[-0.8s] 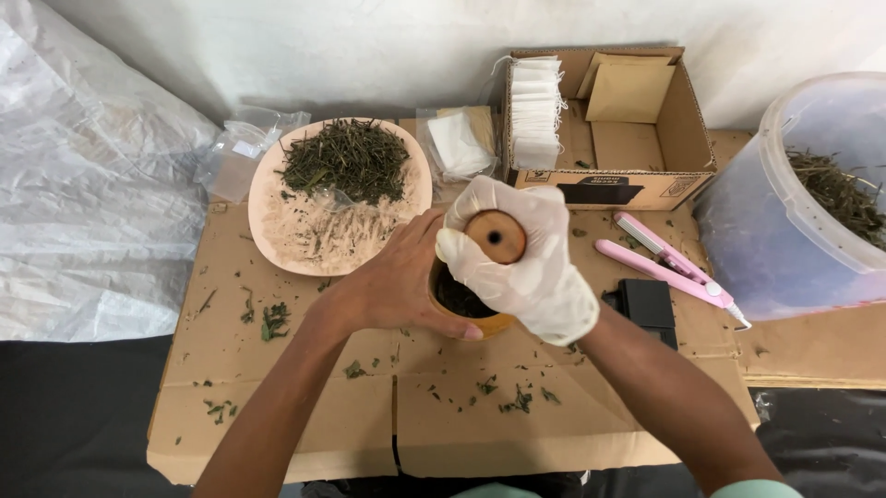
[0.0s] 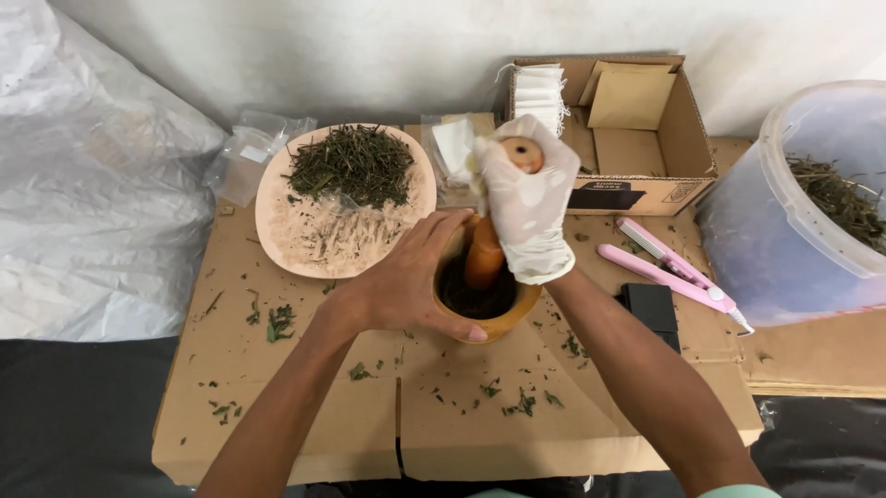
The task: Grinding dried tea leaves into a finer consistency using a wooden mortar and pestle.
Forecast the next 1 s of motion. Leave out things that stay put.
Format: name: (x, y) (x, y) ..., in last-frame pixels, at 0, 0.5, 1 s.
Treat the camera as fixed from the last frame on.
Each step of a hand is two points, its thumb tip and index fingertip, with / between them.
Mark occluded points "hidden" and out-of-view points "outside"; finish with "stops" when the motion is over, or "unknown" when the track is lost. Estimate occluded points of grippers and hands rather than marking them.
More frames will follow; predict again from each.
wooden pestle: (498, 221) (494, 244) (481, 226)
right hand: (478, 141)/(482, 149) (462, 202)/(469, 201) (458, 181)/(452, 189)

